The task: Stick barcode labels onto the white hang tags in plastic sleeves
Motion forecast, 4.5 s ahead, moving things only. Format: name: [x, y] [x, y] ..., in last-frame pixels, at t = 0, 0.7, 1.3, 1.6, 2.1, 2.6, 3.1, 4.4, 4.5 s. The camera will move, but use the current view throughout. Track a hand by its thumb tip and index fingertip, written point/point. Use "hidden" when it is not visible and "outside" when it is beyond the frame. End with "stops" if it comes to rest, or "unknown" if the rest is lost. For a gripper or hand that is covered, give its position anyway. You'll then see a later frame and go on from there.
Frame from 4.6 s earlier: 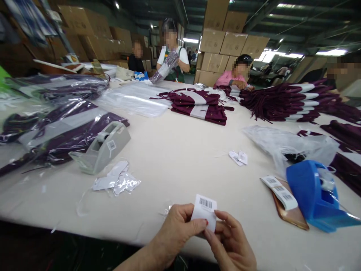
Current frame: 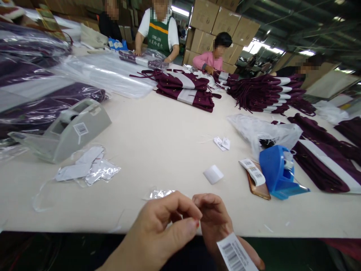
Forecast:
white hang tag in plastic sleeve: [162, 194] [162, 194] [174, 200] [175, 200] [175, 200] [176, 201] [177, 200] [173, 197] [172, 196]
barcode sticker: [236, 254] [190, 211] [185, 202] [194, 190] [186, 181] [189, 180] [187, 180] [182, 195] [179, 197]
right hand: [258, 256]/[205, 203] [204, 211]/[197, 208] [190, 197]/[192, 204] [198, 192]/[199, 192] [181, 203]/[189, 186] [185, 197]/[191, 186] [184, 196]/[190, 185] [188, 196]/[189, 197] [183, 195]/[186, 201]

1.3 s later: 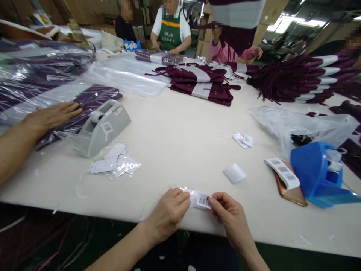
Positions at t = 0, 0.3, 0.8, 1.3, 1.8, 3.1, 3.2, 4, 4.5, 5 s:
white hang tag in plastic sleeve: [193, 199] [194, 198] [194, 198] [195, 199] [196, 198] [191, 195] [190, 194] [189, 193] [190, 193] [191, 190]
barcode sticker: [204, 201] [213, 189] [204, 179] [207, 179] [205, 178] [201, 193] [198, 195] [195, 196] stops
left hand: [188, 203]/[192, 207] [182, 198]/[189, 189] [183, 197]/[182, 194] [177, 198]/[181, 192] [176, 194]/[193, 191] [179, 202]/[186, 203] [179, 202]/[187, 203] [179, 200]/[186, 204] [180, 205]/[192, 198] [180, 204]/[191, 200]
right hand: [209, 197]/[211, 203] [217, 191]/[218, 192] [200, 201]/[207, 185] [204, 196]/[209, 185] [203, 195]/[208, 184] [207, 195]/[208, 196] [202, 194]/[204, 200] [197, 192]/[202, 200] [198, 192]/[201, 200] [193, 208]/[194, 193]

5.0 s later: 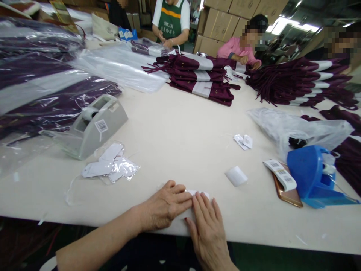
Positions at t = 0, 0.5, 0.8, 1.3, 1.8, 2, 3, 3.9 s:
white hang tag in plastic sleeve: [196, 196] [193, 197] [191, 197] [185, 196] [177, 198] [173, 196] [198, 178] [247, 131]
short barcode label backing strip: [236, 176] [236, 176] [236, 176] [236, 176] [236, 176] [236, 176] [236, 176] [243, 170]
barcode sticker: [198, 201] [197, 201] [199, 201] [192, 201] [190, 207] [180, 203] [217, 185] hidden
left hand: [183, 210]/[194, 205] [179, 202]/[194, 194] [184, 208]/[189, 187] [185, 206]/[190, 188] [179, 205]/[183, 183] [165, 207]/[167, 193] [188, 155]/[181, 153] [181, 175]/[182, 168]
right hand: [196, 214]/[197, 197] [198, 217]/[198, 198] [201, 214]/[206, 195] [204, 216]/[216, 196] [199, 211]/[203, 193] [187, 207]/[187, 191] [222, 186]/[221, 183] [247, 169]/[237, 174]

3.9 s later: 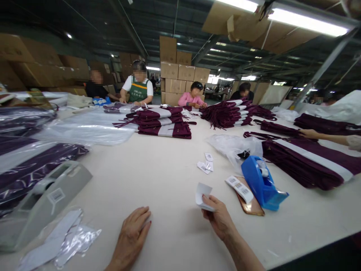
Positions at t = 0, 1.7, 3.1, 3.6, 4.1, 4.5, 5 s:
short barcode label backing strip: [204, 196] [180, 258] hidden hidden [219, 194] stops
white hang tag in plastic sleeve: hidden hidden [38, 257] [11, 252] outside outside outside
left hand: [149, 224]/[151, 215] [171, 247]/[176, 245] outside [8, 263]/[24, 244] outside/[106, 261] outside/[129, 260] outside
right hand: [202, 195]/[199, 203] [186, 259]/[186, 262] unknown

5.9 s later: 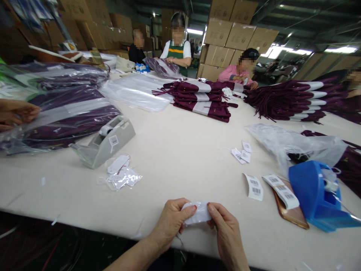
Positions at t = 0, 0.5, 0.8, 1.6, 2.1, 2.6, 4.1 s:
short barcode label backing strip: [254, 187] [254, 187] [254, 187] [254, 187] [254, 187] [247, 191] [215, 219]
white hang tag in plastic sleeve: [197, 213] [195, 196] [197, 195] [199, 193] stops
left hand: [198, 204]/[195, 214] [196, 188]/[185, 196] [194, 188]/[185, 197] [181, 183]/[175, 189] [177, 184]/[185, 182] [179, 186]/[191, 183] [215, 220]/[210, 224]
right hand: [208, 205]/[204, 213] [207, 189]/[204, 198] [209, 189]/[208, 198] [210, 187]/[210, 198] [216, 188]/[216, 190] [247, 185]/[252, 180] [225, 209]/[217, 216]

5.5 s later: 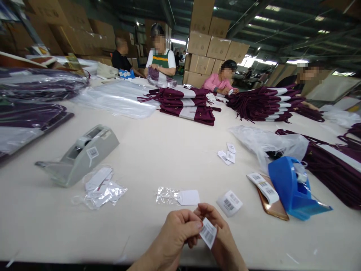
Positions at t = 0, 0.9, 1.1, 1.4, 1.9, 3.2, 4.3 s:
white hang tag in plastic sleeve: [187, 197] [187, 198] [187, 197] [187, 197] [188, 198] [184, 199] [180, 208]
barcode sticker: [208, 233] [190, 197] [190, 198] [190, 198] [191, 199] [187, 199] [182, 208]
left hand: [203, 225]/[200, 230] [181, 202]/[182, 209] [180, 202]/[182, 209] [182, 203]/[188, 203] [180, 205]/[187, 201] [173, 203]/[177, 188] [174, 205]/[174, 206]
right hand: [213, 226]/[202, 209] [193, 193]/[196, 200] [193, 194]/[196, 200] [193, 194]/[195, 200] [193, 195]/[195, 197] [191, 206]/[194, 193] [188, 204]/[186, 199]

